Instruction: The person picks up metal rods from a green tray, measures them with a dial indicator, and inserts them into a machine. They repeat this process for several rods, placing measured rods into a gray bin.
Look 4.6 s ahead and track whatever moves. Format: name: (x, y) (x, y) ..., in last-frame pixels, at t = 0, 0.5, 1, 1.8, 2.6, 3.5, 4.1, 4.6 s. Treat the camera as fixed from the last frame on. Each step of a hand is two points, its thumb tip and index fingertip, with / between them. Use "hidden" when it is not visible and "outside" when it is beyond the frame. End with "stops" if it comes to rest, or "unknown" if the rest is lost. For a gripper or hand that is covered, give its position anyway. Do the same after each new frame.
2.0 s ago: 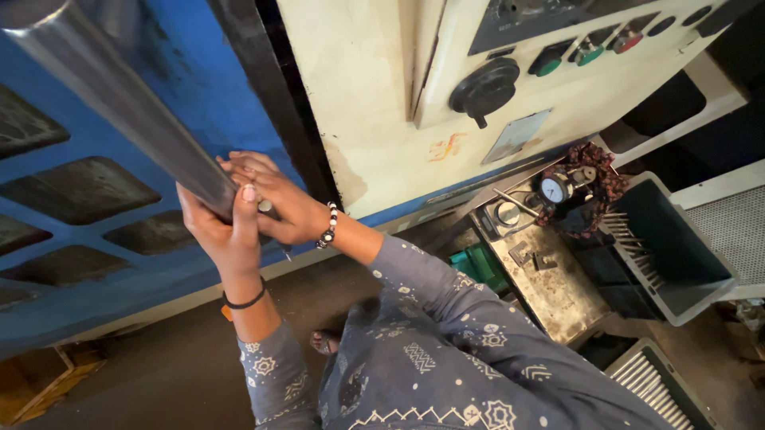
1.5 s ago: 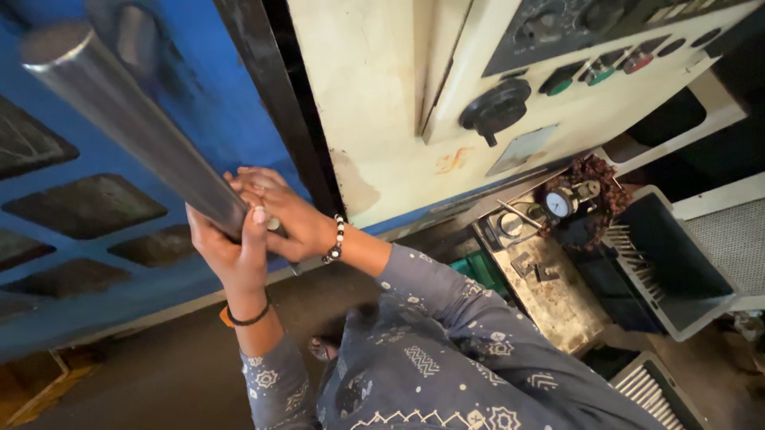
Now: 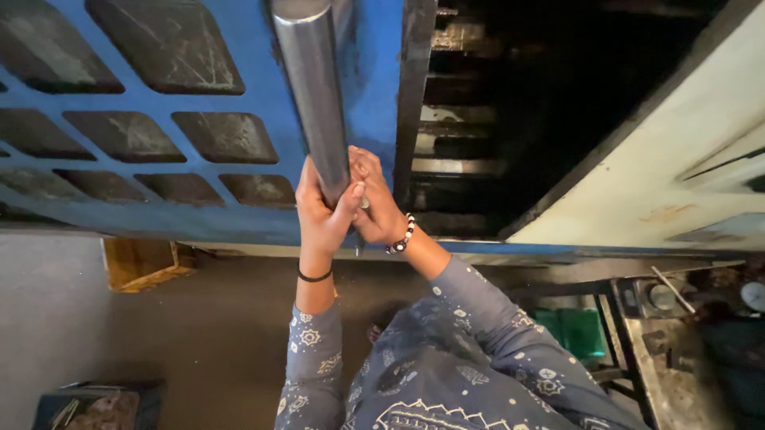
blue sliding machine door with steel handle: (221, 125) (234, 90) (238, 93) (213, 149) (202, 148) (204, 139) (214, 124) (224, 132)
unmachined steel rod: (361, 225) (382, 236) (433, 167) (356, 118) (359, 84) (358, 79) stops
shiny machined steel rod: hidden hidden hidden hidden (394, 73) (375, 100) stops
left hand: (361, 183)/(345, 161) (362, 186)/(348, 176) (319, 195)/(318, 208) (298, 217)/(285, 218) (293, 219)/(283, 223) (304, 219)/(291, 223) (301, 213)/(291, 215) (300, 199)/(295, 215)
right hand: (353, 212)/(341, 161) (360, 225)/(340, 197) (434, 130)/(425, 135) (371, 81)/(361, 79) (391, 72)/(382, 88) (355, 113)/(376, 83) (361, 117)/(374, 89) (363, 112)/(371, 82)

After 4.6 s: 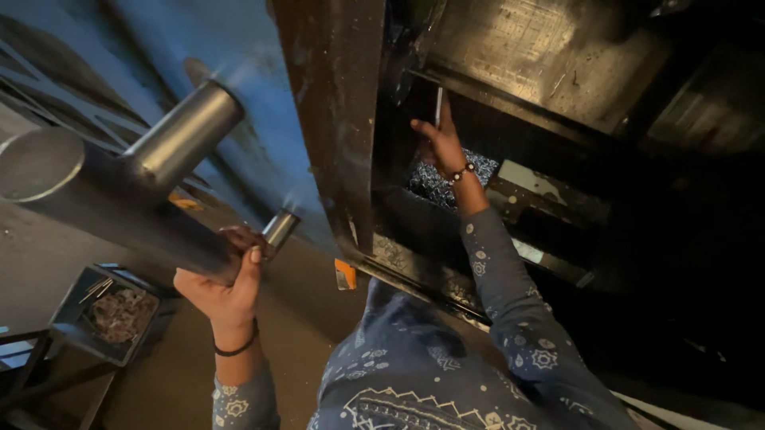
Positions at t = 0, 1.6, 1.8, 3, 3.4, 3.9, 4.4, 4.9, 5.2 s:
blue sliding machine door with steel handle: (179, 125) (272, 195) (280, 214) (424, 269) (421, 270) (433, 278) (486, 300) stops
shiny machined steel rod: (439, 107) outside outside outside outside outside hidden hidden hidden
left hand: (255, 240)/(239, 258) (241, 243)/(230, 242) (269, 272)/(259, 269) (443, 310)/(439, 303) (459, 315)/(455, 307) (474, 337)/(471, 324) outside outside outside
right hand: (414, 125)/(442, 89) outside unknown

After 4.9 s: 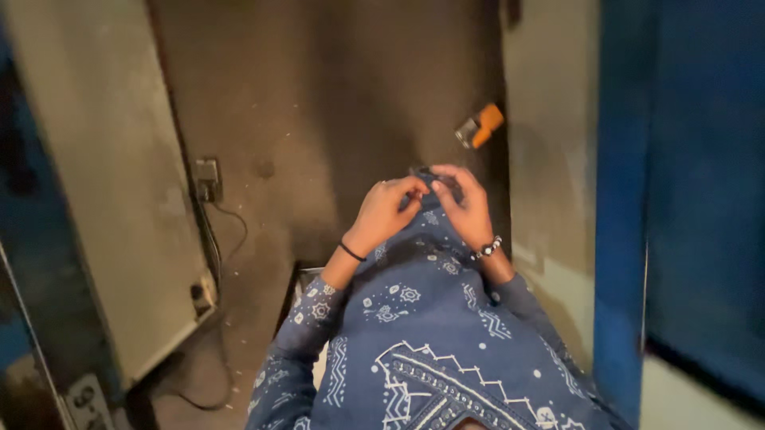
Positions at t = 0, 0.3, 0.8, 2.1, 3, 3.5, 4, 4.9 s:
blue sliding machine door with peeling paint: hidden (4, 208) (4, 208) outside outside outside outside outside
left hand: (418, 198)/(423, 191) (332, 70)/(332, 62) outside outside outside outside outside outside
right hand: (437, 185)/(437, 170) (379, 61)/(374, 52) outside outside outside outside outside outside

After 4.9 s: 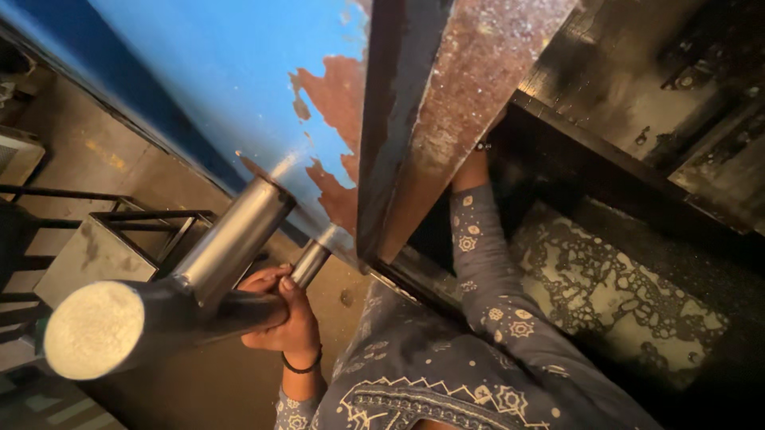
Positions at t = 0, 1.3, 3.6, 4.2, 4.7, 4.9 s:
blue sliding machine door with peeling paint: (227, 107) (196, 114) (356, 192) (468, 199) (438, 277) (438, 277)
left hand: (285, 275)/(276, 276) (279, 277)/(272, 277) (390, 268)/(372, 277) outside/(503, 398) outside outside
right hand: (439, 54)/(441, 47) (418, 114)/(436, 89) outside outside outside outside

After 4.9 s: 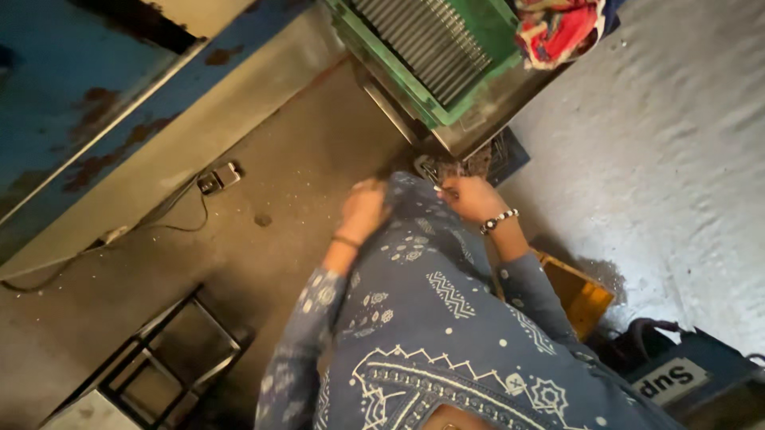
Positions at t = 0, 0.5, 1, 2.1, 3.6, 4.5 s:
slim machined steel rod: (439, 189) (487, 182) (478, 172) (461, 172) (413, 74) hidden
left hand: (390, 205)/(385, 184) (454, 150)/(470, 131) (433, 161)/(432, 145) (431, 157)/(429, 139) (353, 242)/(349, 233) (266, 418)/(259, 415)
right hand: (441, 195)/(446, 191) (483, 179)/(492, 189) (464, 150)/(460, 166) (446, 145)/(443, 159) (390, 78)/(392, 57) outside

